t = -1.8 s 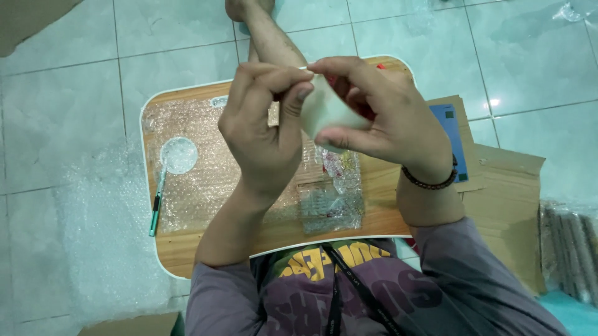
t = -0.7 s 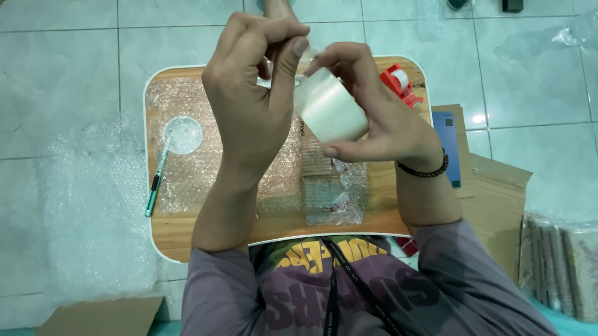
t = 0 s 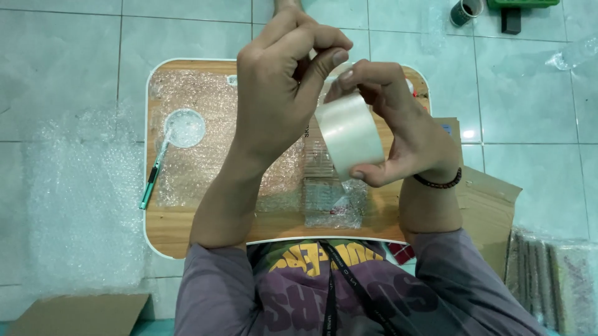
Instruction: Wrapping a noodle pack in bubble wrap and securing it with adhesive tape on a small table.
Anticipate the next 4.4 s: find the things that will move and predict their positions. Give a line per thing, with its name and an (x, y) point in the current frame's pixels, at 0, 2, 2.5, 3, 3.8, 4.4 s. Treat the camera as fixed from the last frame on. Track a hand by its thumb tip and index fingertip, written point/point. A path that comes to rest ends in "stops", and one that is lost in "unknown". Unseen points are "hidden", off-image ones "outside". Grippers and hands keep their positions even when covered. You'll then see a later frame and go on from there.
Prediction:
roll of clear packing tape: (350, 136) hidden (460, 101) (445, 99) (435, 116) (432, 101)
green utility knife: (153, 179) (151, 148) (149, 155) (257, 94) (467, 85) (479, 74)
left hand: (347, 50)/(347, 46) (144, 160)/(140, 157) (134, 172)/(133, 167) (225, 112)/(225, 109) (387, 86)/(433, 70) (416, 76)/(438, 63)

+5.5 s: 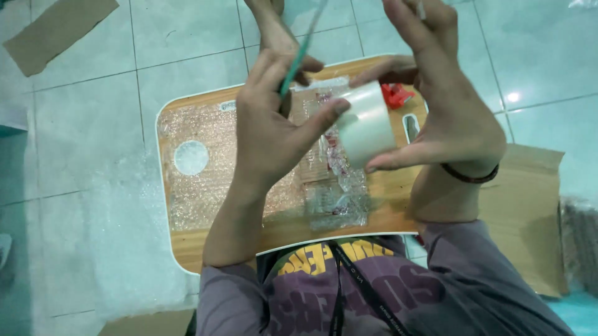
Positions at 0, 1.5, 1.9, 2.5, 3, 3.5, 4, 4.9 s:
roll of clear packing tape: (365, 124) (408, 128) (416, 141) (415, 146) (419, 146) (422, 152) stops
green utility knife: (299, 58) (405, 94) (388, 124) (384, 143) (262, 144) (115, 202) (134, 185) (159, 174)
left hand: (347, 101)/(320, 63) (380, 102)/(380, 91) (383, 135)/(389, 126) (381, 156)/(386, 158) (256, 152)/(273, 143) (115, 211)/(119, 194) (137, 199)/(142, 188) (170, 195)/(167, 181)
right hand: (361, 174)/(392, 5) (385, 135)/(418, 42) (397, 152)/(427, 80) (389, 156)/(420, 94) (385, 145)/(414, 94) (435, 119)/(461, 94) (502, 109)/(527, 92) (492, 115)/(524, 98)

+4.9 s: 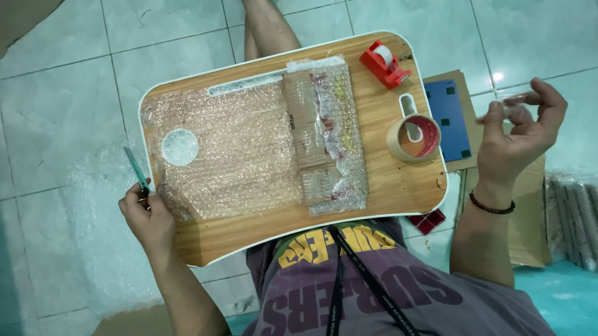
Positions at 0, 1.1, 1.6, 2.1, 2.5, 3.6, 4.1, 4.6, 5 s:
green utility knife: (138, 175) (146, 171) (146, 171) (147, 169) (145, 169) (135, 166) (146, 167) (292, 140) (402, 156)
left hand: (152, 196)/(147, 181) (156, 194)/(154, 182) (156, 195)/(155, 182) (157, 193)/(155, 181) (156, 193)/(153, 181) (149, 191)/(146, 175) (154, 185)/(154, 170) (281, 167)/(290, 148) (404, 175)/(404, 166)
right hand: (494, 100)/(531, 82) (442, 189)/(438, 179) (411, 222)/(405, 211) (417, 202)/(409, 197) (422, 196)/(413, 193) (439, 186)/(428, 191) (431, 161)/(423, 171) (460, 164)/(449, 175) (408, 193)/(411, 165)

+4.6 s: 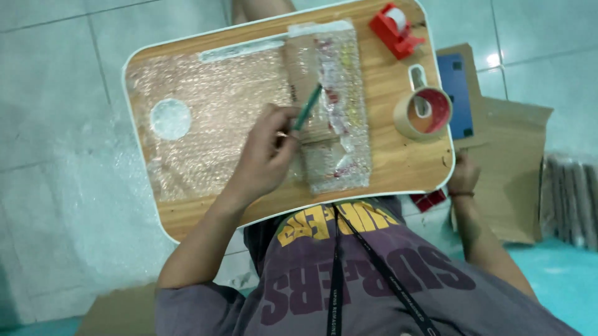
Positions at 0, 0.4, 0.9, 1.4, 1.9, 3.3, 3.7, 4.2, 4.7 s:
green utility knife: (306, 109) (417, 135) (489, 110) (471, 141) (470, 125) (415, 165) hidden hidden hidden
bubble wrap sheet: (215, 121) (215, 121) (215, 121) (215, 121) (215, 121) (215, 121) (215, 121) (229, 123) (234, 124)
left hand: (293, 138)/(304, 117) (423, 154)/(424, 144) (304, 155)/(312, 146) (140, 154)/(150, 152) (123, 165)/(129, 164) (160, 156)/(142, 145) (174, 151)/(140, 148) (162, 152)/(156, 154) (156, 120)/(146, 129)
right hand: (468, 150)/(455, 160) (420, 174)/(427, 145) (480, 139)/(485, 131) (468, 137)/(469, 135) (490, 140)/(499, 131) (394, 162)/(398, 157) (315, 149)/(304, 124) (306, 133)/(303, 111) (305, 128)/(301, 102)

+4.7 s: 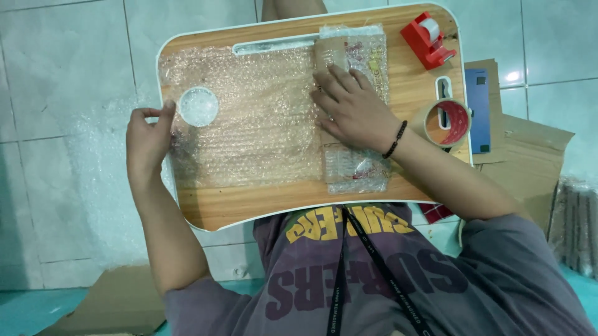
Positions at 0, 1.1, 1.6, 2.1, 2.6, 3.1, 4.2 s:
bubble wrap sheet: (248, 114) (291, 134) (404, 116) (390, 115) (364, 107) (316, 104) (314, 97)
noodle pack wrapped with cardboard: (352, 110) (352, 110) (352, 110) (349, 110) (334, 127) (319, 137) (318, 132)
left hand: (172, 106)/(162, 115) (312, 49)/(319, 45) (480, 95)/(482, 56) (452, 91)/(449, 49) (285, 96)/(277, 60) (248, 119)/(232, 117) (245, 105)/(241, 95)
right hand: (317, 121)/(315, 94) (320, 121)/(320, 99) (357, 196)/(352, 160) (385, 173)/(379, 184) (385, 147)/(380, 149) (367, 83)/(370, 84) (371, 80)/(373, 80)

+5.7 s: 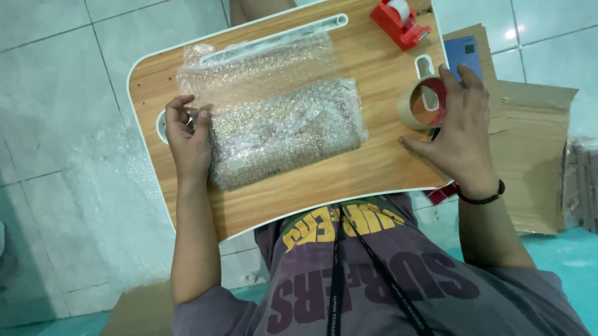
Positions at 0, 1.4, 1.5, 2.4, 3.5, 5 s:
roll of clear packing tape: (423, 104) (425, 106) (425, 110) (426, 112) (416, 113) (435, 110)
bubble wrap sheet: (276, 103) (268, 101) (267, 101) (273, 106) (268, 106) (295, 112)
noodle pack wrapped with cardboard: (286, 133) (283, 135) (282, 134) (284, 134) (283, 134) (302, 137)
left hand: (207, 115)/(192, 98) (202, 115)/(190, 97) (201, 113)/(189, 95) (207, 119)/(193, 99) (201, 116)/(182, 97) (213, 121)/(206, 101)
right hand: (406, 141)/(441, 69) (418, 135)/(439, 76) (420, 141)/(436, 78) (412, 131)/(418, 89) (387, 126)/(408, 72) (362, 79)/(366, 76)

